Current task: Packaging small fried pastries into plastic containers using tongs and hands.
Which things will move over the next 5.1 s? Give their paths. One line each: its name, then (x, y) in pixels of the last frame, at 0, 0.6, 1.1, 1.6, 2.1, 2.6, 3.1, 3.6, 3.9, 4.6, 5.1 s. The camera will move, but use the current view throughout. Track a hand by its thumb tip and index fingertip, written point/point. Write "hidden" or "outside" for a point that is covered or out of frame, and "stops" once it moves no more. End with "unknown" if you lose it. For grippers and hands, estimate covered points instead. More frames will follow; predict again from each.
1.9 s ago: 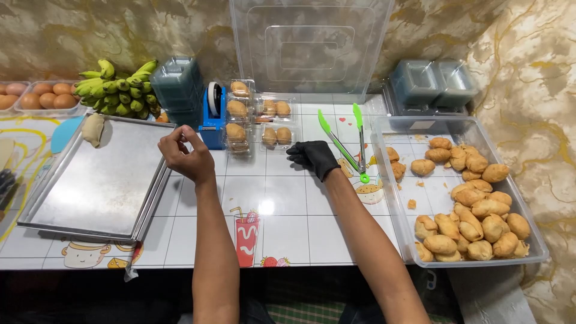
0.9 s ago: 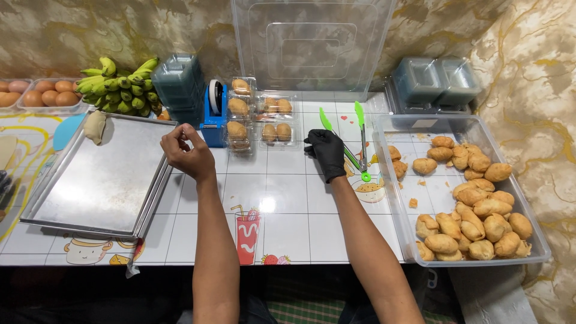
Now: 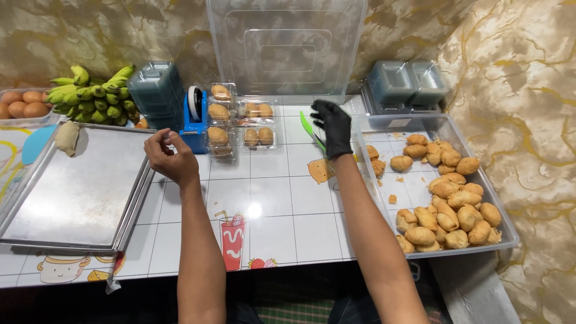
clear plastic clamshell container: hidden hidden (413, 73) (417, 71) (417, 57) (322, 114) (296, 136) (292, 136) (293, 136) (294, 134) (297, 135)
left hand: (171, 134)/(172, 134) (292, 160)/(281, 168) (298, 164)/(288, 172) (298, 163)/(288, 171) (298, 163)/(288, 171) (298, 156)/(287, 137) (308, 165)/(288, 123) (301, 161)/(284, 122) (303, 166)/(285, 122) (298, 168)/(286, 127) (303, 177)/(292, 130)
right hand: (319, 107)/(317, 103) (380, 90)/(393, 84) (388, 81)/(394, 76) (390, 77)/(401, 68) (413, 62)/(417, 61) (326, 78)/(329, 76) (291, 116)/(294, 115) (299, 141)/(297, 146) (294, 150)/(290, 152) (298, 147)/(297, 152) (301, 143)/(298, 147)

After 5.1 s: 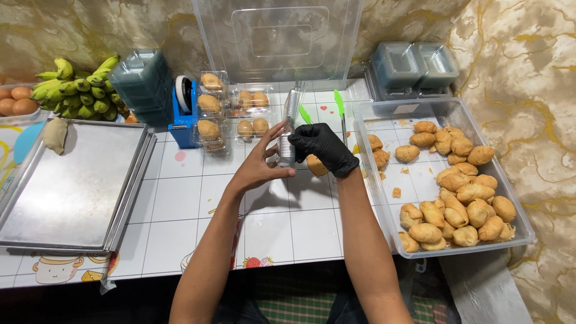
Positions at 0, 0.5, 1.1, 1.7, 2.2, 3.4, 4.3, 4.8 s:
clear plastic clamshell container: (289, 129) (288, 132) (274, 138) (281, 137) (281, 134) (281, 132) (282, 130) (287, 132)
nested clear plastic clamshell containers: hidden hidden (295, 123) (386, 41) (417, 53) (412, 57) stops
left hand: (294, 176)/(283, 124) (295, 176)/(287, 128) (289, 164)/(277, 128) (290, 166)/(279, 126) (290, 166)/(278, 125) (290, 167)/(278, 129) (294, 173)/(283, 127) (295, 178)/(288, 131)
right hand: (293, 138)/(291, 142) (295, 135)/(293, 140) (302, 132)/(301, 136) (403, 57)/(406, 52) (426, 82)/(431, 75) (394, 82)/(414, 55) (285, 138)/(283, 141) (290, 144)/(289, 145)

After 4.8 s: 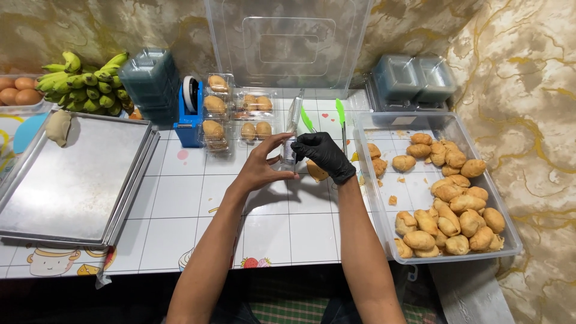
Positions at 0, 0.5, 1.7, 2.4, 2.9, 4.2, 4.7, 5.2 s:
clear plastic clamshell container: hidden hidden hidden hidden (302, 131) (442, 20) (421, 67) (415, 68)
right hand: (294, 147)/(292, 148) (297, 147)/(294, 147) (299, 147)/(294, 145) (300, 146)/(296, 146) (302, 146)/(299, 148) (455, 34)/(453, 26) (435, 78)/(442, 83) (426, 75)/(423, 68)

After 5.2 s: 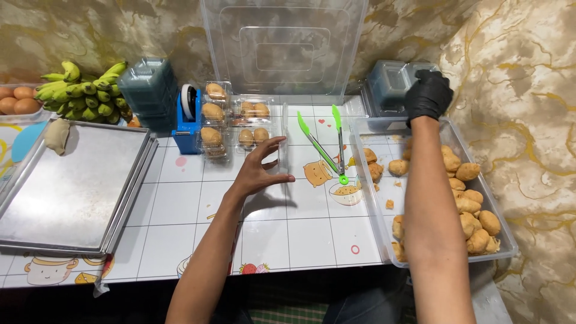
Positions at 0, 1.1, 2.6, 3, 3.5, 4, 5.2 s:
left hand: (294, 182)/(285, 138) (294, 186)/(289, 139) (295, 181)/(293, 143) stops
right hand: (419, 82)/(416, 75) (291, 155)/(289, 160) (295, 157)/(290, 159) (298, 154)/(294, 162) (300, 146)/(293, 151) (304, 146)/(295, 152) (294, 157)/(291, 157)

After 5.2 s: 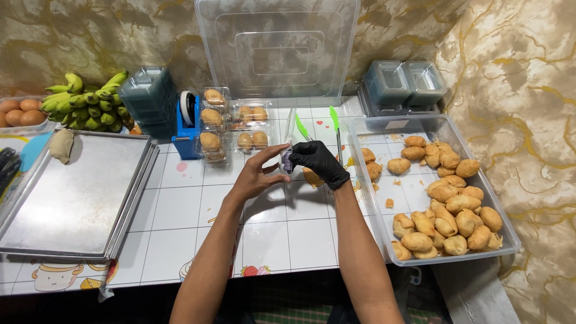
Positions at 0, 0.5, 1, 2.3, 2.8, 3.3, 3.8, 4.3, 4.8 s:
right hand: (290, 159)/(288, 159) (294, 148)/(294, 135) (286, 153)/(285, 137) (301, 136)/(297, 140) (292, 152)/(287, 154) (290, 154)/(286, 155) (296, 144)/(292, 152) (297, 144)/(293, 154) (298, 148)/(292, 154)

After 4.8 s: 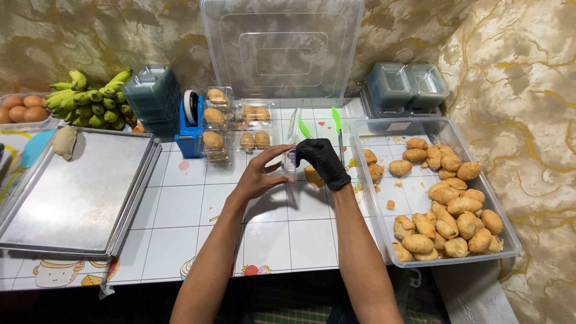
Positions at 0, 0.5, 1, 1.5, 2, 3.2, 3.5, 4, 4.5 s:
clear plastic clamshell container: (292, 147) (281, 151) (285, 160) stops
left hand: (295, 184)/(293, 147) (286, 167)/(281, 138) (286, 156)/(281, 143) (282, 151)/(279, 144) (283, 151)/(278, 145) (283, 152)/(277, 146) (283, 151)/(278, 147) (283, 152)/(278, 146) (289, 159)/(282, 143)
right hand: (301, 149)/(295, 154) (285, 182)/(283, 165) (284, 175)/(281, 164) (288, 168)/(283, 161) (284, 174)/(279, 164) (289, 166)/(283, 164) stops

